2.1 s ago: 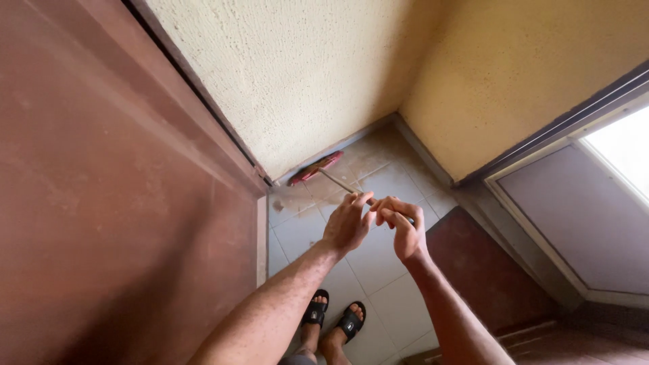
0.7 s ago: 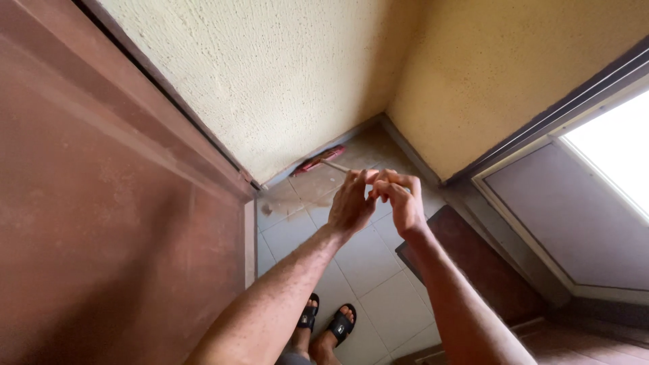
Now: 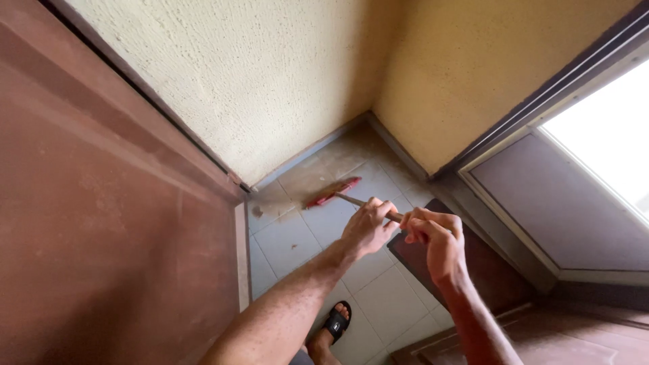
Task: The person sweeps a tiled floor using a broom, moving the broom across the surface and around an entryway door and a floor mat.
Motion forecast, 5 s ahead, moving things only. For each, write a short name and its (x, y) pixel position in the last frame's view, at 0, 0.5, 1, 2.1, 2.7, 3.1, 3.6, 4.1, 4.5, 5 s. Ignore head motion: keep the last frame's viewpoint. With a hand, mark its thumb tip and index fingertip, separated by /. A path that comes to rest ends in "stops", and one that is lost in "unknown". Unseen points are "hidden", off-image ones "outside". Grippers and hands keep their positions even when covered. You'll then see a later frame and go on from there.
red broom with wooden handle: (353, 201) (373, 199) (344, 165) (374, 158) (383, 145) (418, 197) (469, 202) (446, 248) (446, 278) (526, 275)
left hand: (396, 225)/(393, 215) (417, 213)/(410, 207) (377, 197)/(381, 194) (411, 190)/(401, 191) (423, 180)/(410, 183) (466, 245)/(448, 250) (506, 270)/(490, 260) (480, 326)/(453, 316) outside/(453, 348) (522, 348)/(531, 335)
right hand: (419, 226)/(423, 242) (449, 212)/(453, 230) (390, 198)/(385, 205) (461, 196)/(458, 209) (453, 179)/(452, 194) (522, 266)/(510, 283) (557, 294)/(538, 302) outside outside (557, 355)/(538, 359)

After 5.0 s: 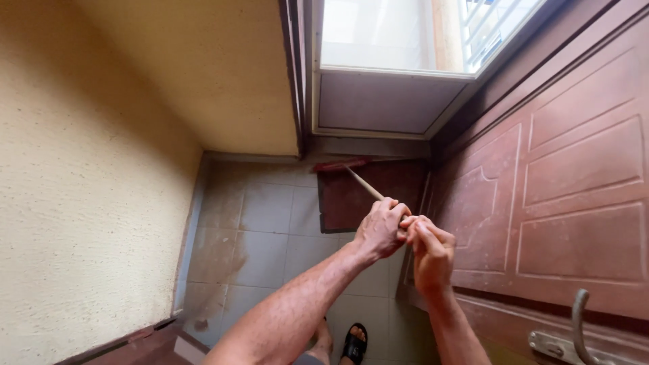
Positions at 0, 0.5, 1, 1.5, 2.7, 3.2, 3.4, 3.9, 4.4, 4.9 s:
red broom with wooden handle: (366, 186) (381, 232) (412, 239) (452, 224) (469, 226) (446, 242) (442, 263) (438, 282) (457, 233) (453, 247)
dark red floor mat: (367, 196) (378, 199) (385, 206) (392, 215) (410, 227) (410, 227) (410, 227) (413, 236) (407, 235) (407, 235)
left hand: (410, 230)/(408, 215) (419, 276)/(412, 268) (450, 280)/(451, 257) (470, 281)/(474, 246) (465, 282)/(478, 244) (473, 293)/(475, 258) (470, 312)/(480, 289) (468, 317)/(478, 292) (465, 301)/(467, 260) (461, 302)/(458, 264)
right hand: (420, 223)/(413, 240) (448, 294)/(438, 314) (505, 302)/(500, 325) (499, 254)/(486, 267) (504, 261)/(492, 271) (489, 295)/(476, 299) (505, 335)/(492, 341) (527, 348)/outside (487, 260)/(478, 272) (487, 285)/(475, 289)

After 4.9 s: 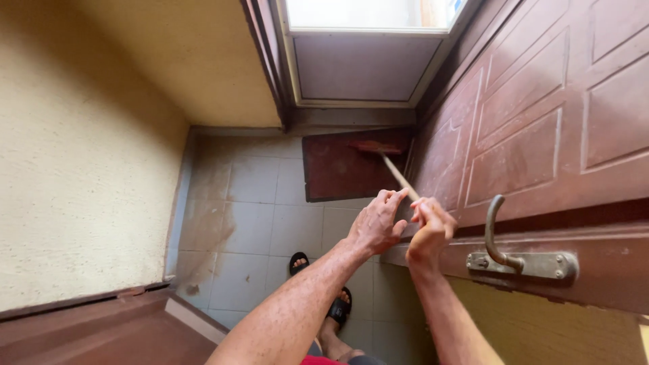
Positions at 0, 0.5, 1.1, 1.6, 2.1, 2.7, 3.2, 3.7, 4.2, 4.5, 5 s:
red broom with wooden handle: (396, 172) (385, 191) (338, 135) (324, 152) (340, 114) (323, 97) (304, 96) (285, 105) (267, 127) (261, 142) (247, 135)
dark red floor mat: (355, 165) (354, 156) (342, 149) (342, 149) (333, 138) (362, 158) stops
left hand: (404, 224)/(403, 190) (416, 228)/(424, 214) (374, 171)/(373, 159) (361, 184)/(361, 179) (370, 154)/(370, 147) (339, 139)/(337, 118) (321, 139)/(317, 117) (305, 147)/(299, 127) (303, 159)/(290, 152) (306, 166)/(293, 170) (301, 155)/(290, 157)
right hand: (425, 204)/(414, 209) (444, 234)/(439, 252) (384, 168)/(381, 184) (384, 180)/(379, 197) (370, 146)/(365, 159) (312, 121)/(318, 131) (285, 125)/(289, 131) (267, 144)/(273, 149) (275, 184)/(288, 185) (275, 203)/(296, 202) (287, 172)/(299, 177)

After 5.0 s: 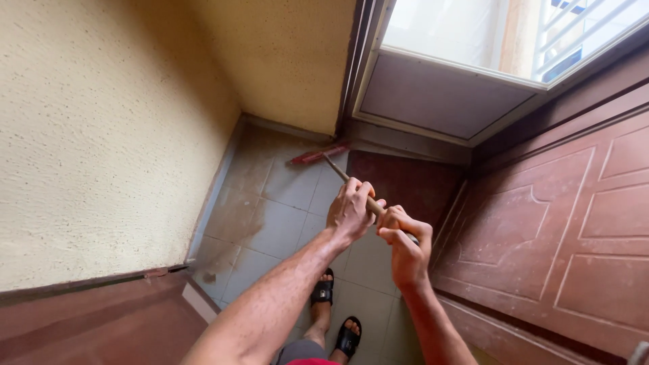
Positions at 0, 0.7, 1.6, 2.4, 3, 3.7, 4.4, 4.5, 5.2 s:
red broom with wooden handle: (339, 170) (354, 273) (301, 297) outside outside outside outside outside outside
left hand: (383, 202)/(369, 199) (406, 303)/(392, 301) (356, 310)/(350, 296) outside outside outside outside outside outside
right hand: (386, 234)/(396, 241) outside outside outside outside outside outside outside outside

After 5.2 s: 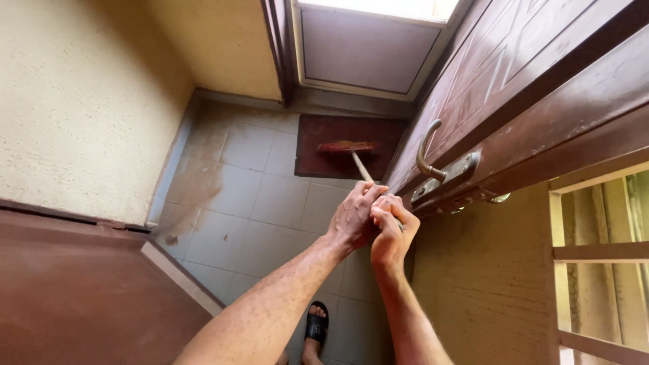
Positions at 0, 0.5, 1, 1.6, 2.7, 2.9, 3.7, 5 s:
red broom with wooden handle: (362, 168) (370, 179) (354, 198) (338, 160) (335, 192) (337, 193) (322, 203) (136, 289)
left hand: (385, 214)/(385, 190) (388, 223)/(389, 207) (390, 228)/(379, 229) (366, 193)/(364, 179) (371, 218)/(361, 227) (372, 221)/(366, 225) (363, 220)/(351, 227) (220, 286)/(215, 287)
right hand: (379, 210)/(380, 222) (398, 217)/(390, 240) (395, 239)/(388, 263) (368, 191)/(361, 202) (367, 233)/(358, 240) (372, 231)/(361, 238) (359, 235)/(348, 244) (168, 345)/outside

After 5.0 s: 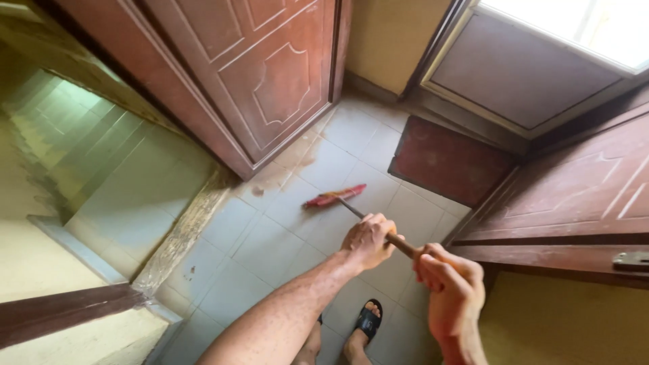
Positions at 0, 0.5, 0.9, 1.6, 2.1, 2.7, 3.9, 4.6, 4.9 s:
red broom with wooden handle: (354, 210) (310, 174) (292, 157) (246, 219) (221, 248) (158, 244) (162, 249) (194, 263) (209, 275)
left hand: (399, 236)/(391, 235) (356, 204)/(354, 191) (331, 194)/(331, 176) (301, 240)/(294, 243) (287, 256)/(282, 261) (226, 241)/(221, 246) (240, 231)/(234, 237) (267, 248)/(264, 260) (285, 252)/(281, 271)
right hand: (430, 263)/(439, 285) (365, 219)/(369, 234) (335, 192)/(341, 206) (291, 283)/(304, 294) (273, 296)/(286, 311) (209, 273)/(216, 284) (216, 241)/(231, 259) (257, 270)/(254, 285) (267, 276)/(279, 308)

